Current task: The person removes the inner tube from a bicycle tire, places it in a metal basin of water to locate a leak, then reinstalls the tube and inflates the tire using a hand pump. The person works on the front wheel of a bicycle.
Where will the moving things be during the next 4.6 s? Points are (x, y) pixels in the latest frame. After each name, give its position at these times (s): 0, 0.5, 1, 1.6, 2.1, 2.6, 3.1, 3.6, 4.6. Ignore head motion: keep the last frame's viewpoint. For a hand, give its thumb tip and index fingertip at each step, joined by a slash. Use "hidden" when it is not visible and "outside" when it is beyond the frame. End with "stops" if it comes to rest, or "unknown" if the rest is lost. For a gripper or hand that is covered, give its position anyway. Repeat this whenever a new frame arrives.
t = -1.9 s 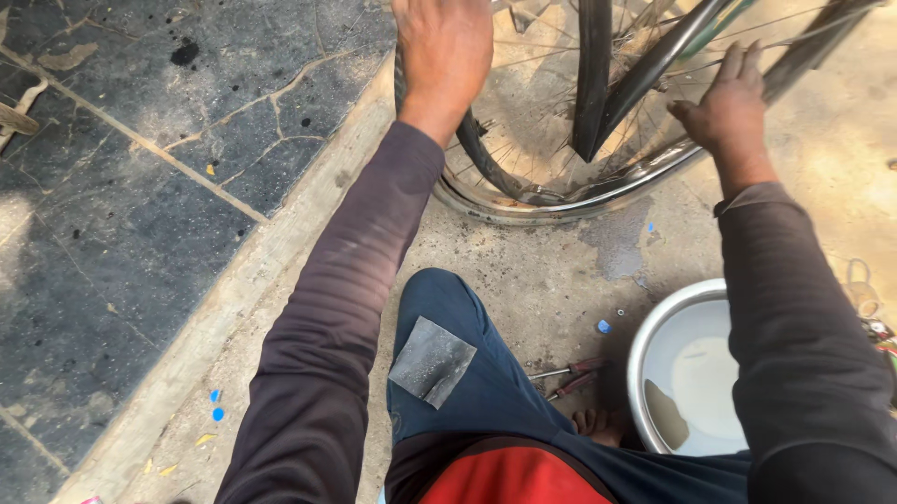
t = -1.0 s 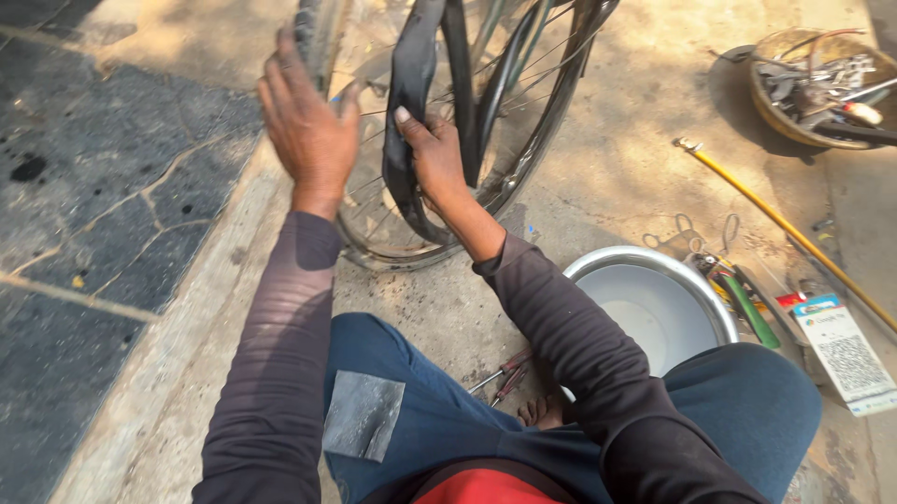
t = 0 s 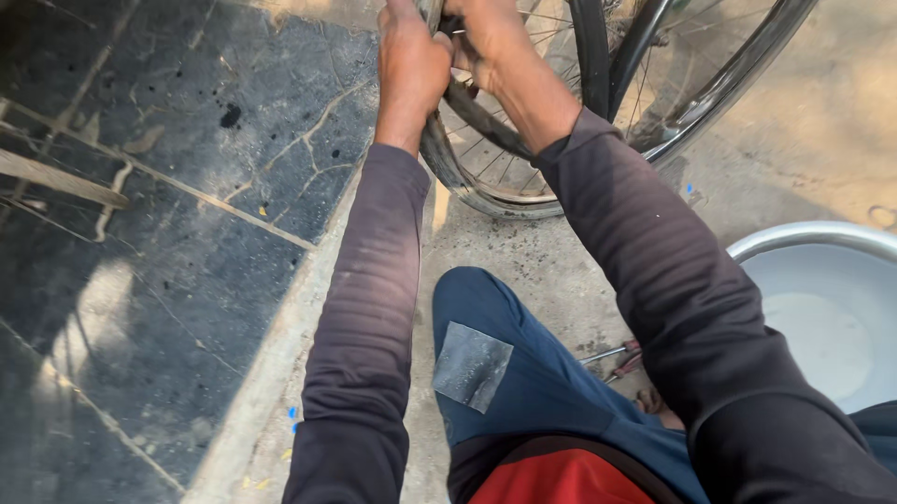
bicycle front wheel with tire: (596, 77) (573, 100) (554, 106) (564, 106) (558, 103) (561, 105) (561, 93) (555, 99) (519, 135)
black rubber inner tube: (596, 98) (569, 129) (565, 142) (575, 138) (575, 139) (573, 139) (566, 131) (562, 136) (563, 172)
left hand: (441, 30)/outside (412, 35)/outside (390, 58)/outside (394, 54)/outside (407, 86)/(356, 36) (406, 119)/(363, 76) (402, 104)/(360, 72) (392, 115)/(357, 87) (436, 138)/(381, 125)
right hand: (445, 1)/(449, 4) (466, 112)/(471, 86) (434, 168)/(426, 155) (432, 172)/(410, 139) (422, 125)/(427, 118) (421, 142)/(440, 128) (412, 124)/(436, 114) (412, 137)/(437, 124) (520, 207)/(523, 175)

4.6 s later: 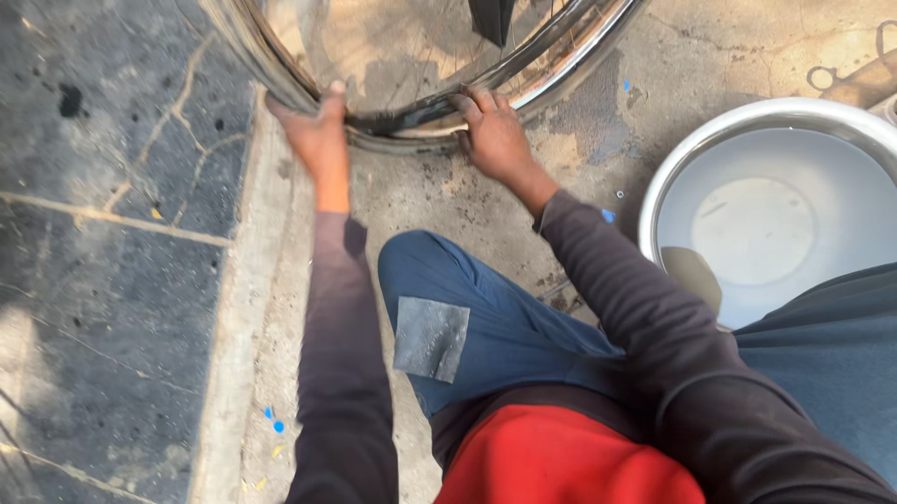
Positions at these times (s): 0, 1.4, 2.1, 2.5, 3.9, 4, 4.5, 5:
bicycle front wheel with tire: (421, 49) (436, 61) (441, 69) outside outside outside outside outside
black rubber inner tube: (484, 81) (511, 31) (519, 29) outside outside outside outside outside
left hand: (320, 73)/(244, 72) (365, 122)/(305, 93) (370, 129)/(309, 108) (400, 142)/(358, 120) (331, 18)/(266, 33) (336, 18)/(271, 35) (332, 46)/(270, 32) (334, 47)/(285, 30)
right hand: (444, 137)/(437, 98) (431, 185)/(426, 152) (489, 153)/(476, 135) (480, 158)/(481, 148) (382, 137)/(382, 80) (380, 140)/(377, 88) (391, 153)/(370, 109) (417, 103)/(398, 85)

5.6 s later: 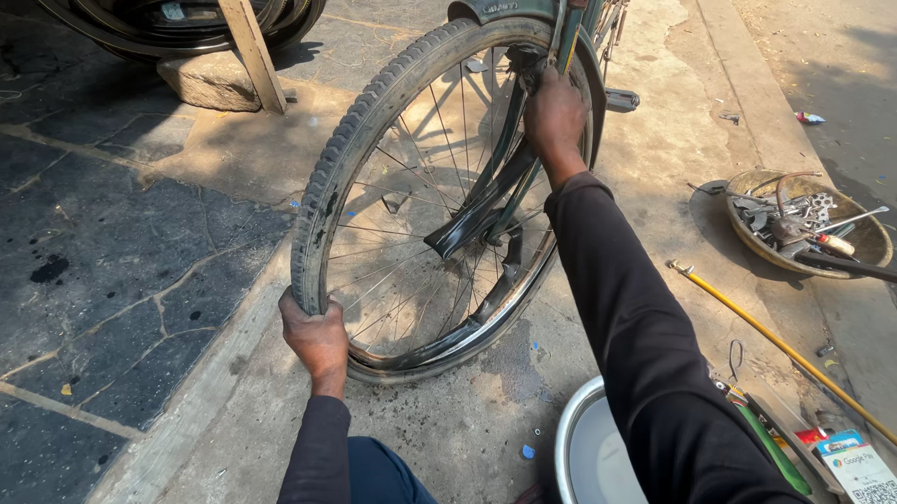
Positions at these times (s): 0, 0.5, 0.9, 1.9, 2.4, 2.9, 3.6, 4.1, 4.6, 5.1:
bicycle front wheel with tire: (446, 203) (442, 204) (450, 214) (435, 283) (428, 316) (443, 304) (432, 246) (433, 238) (403, 291) (412, 300)
black rubber inner tube: (469, 224) (470, 226) (484, 228) (434, 320) (418, 318) (447, 298) (470, 288) (493, 291) (458, 301) (501, 335)
left hand: (330, 300)/(301, 286) (350, 328)/(334, 325) (382, 357)/(368, 354) unknown
right hand: (531, 97)/(545, 87) (484, 106)/(523, 59) (492, 73)/(514, 44) (381, 357)/(394, 321) (361, 386)/(352, 365) (337, 332)/(319, 315) (486, 247)/(499, 248) (559, 267)/(578, 260) (532, 269)/(552, 257) (542, 280)/(556, 285)

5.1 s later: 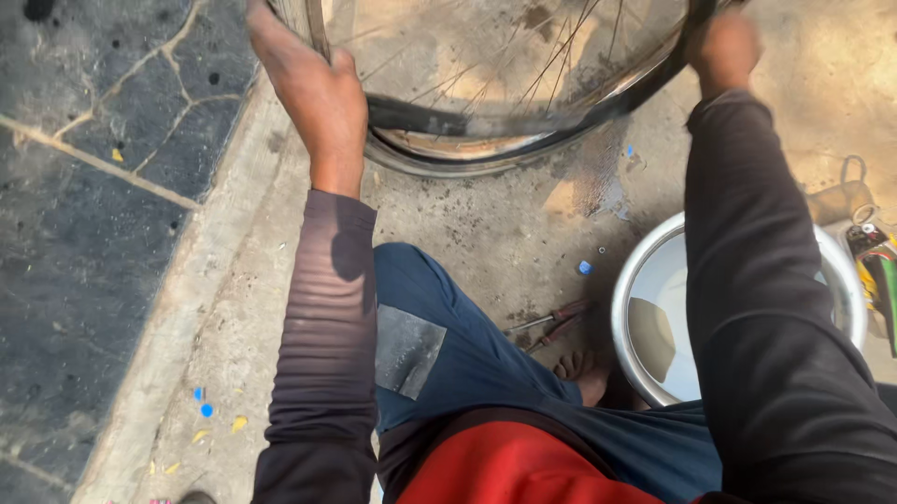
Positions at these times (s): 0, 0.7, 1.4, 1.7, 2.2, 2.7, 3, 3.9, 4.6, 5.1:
bicycle front wheel with tire: (476, 63) outside outside outside outside outside outside outside outside outside
black rubber inner tube: (589, 118) (620, 114) (646, 57) (659, 48) (698, 30) (717, 5) (707, 20) (704, 23) (675, 24) (675, 24)
left hand: (339, 49)/(256, 2) (358, 68)/(297, 53) (381, 95)/(319, 56) (391, 101)/(328, 63) outside outside outside outside outside/(342, 18) outside/(398, 7)
right hand: (675, 38)/(694, 48) (438, 167)/(455, 126) (415, 171)/(411, 139) (404, 162)/(386, 124) outside outside outside outside (444, 2)/outside (573, 47)/outside

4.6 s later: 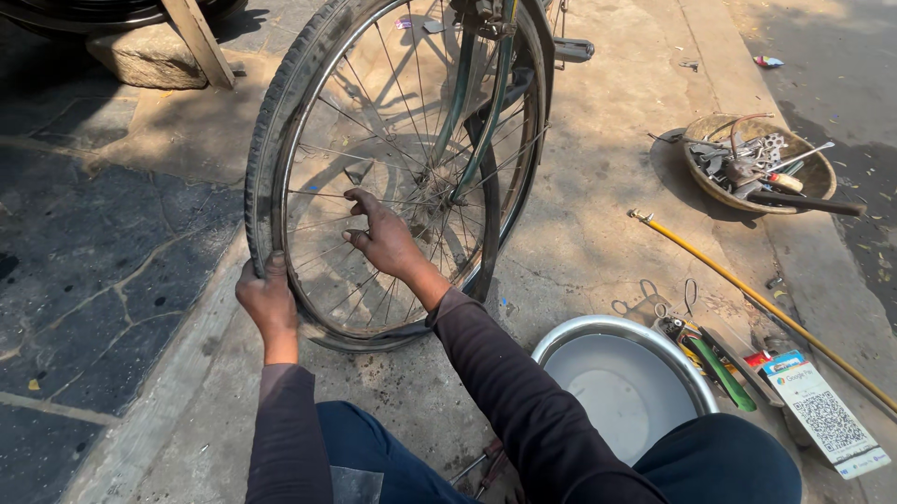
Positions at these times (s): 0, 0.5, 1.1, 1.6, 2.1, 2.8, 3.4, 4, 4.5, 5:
bicycle front wheel with tire: (395, 165) (409, 164) (390, 221) (378, 257) (399, 235) (419, 226) (424, 217) (419, 183) (434, 194) (416, 222)
black rubber inner tube: (488, 231) (488, 231) (450, 323) (449, 320) (453, 307) (472, 280) (470, 269) (482, 249) (483, 259) (487, 267)
left hand: (280, 240)/(274, 254) (308, 234)/(313, 241) unknown
right hand: (345, 238)/(350, 194) (434, 252)/(451, 215) (446, 297)/(456, 297) (371, 362)/(376, 336) (341, 343)/(338, 338) (337, 337)/(318, 325) (323, 299)/(298, 286) (315, 296)/(289, 280) (340, 314)/(324, 302) (379, 321)/(379, 317)

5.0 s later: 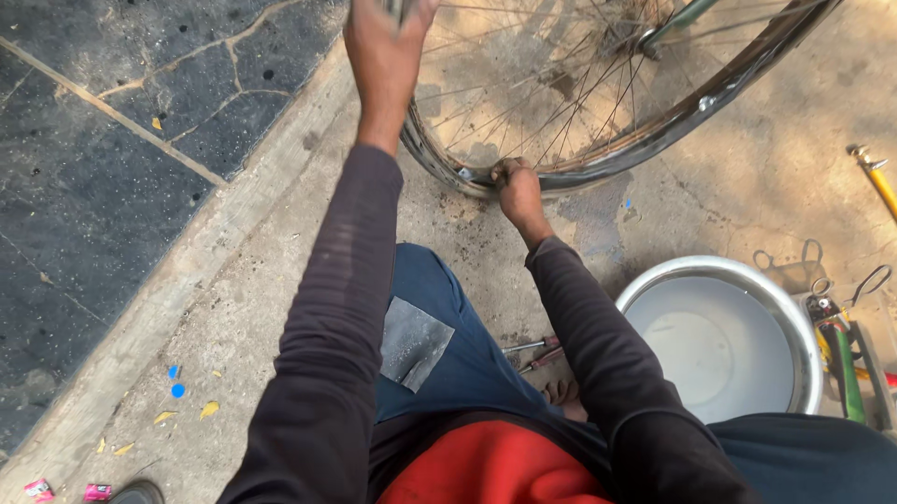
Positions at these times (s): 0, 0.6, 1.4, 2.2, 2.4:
bicycle front wheel with tire: (589, 63) (548, 114) (614, 38) (615, 52) (619, 48)
black rubber inner tube: (638, 151) (630, 159) (658, 137) stops
left hand: outside (421, 84)/(365, 48) outside outside outside
right hand: (489, 170)/(490, 165) (454, 192)/(448, 181) (442, 81)/(428, 57) (440, 106)/(443, 69) (424, 116)/(428, 89)

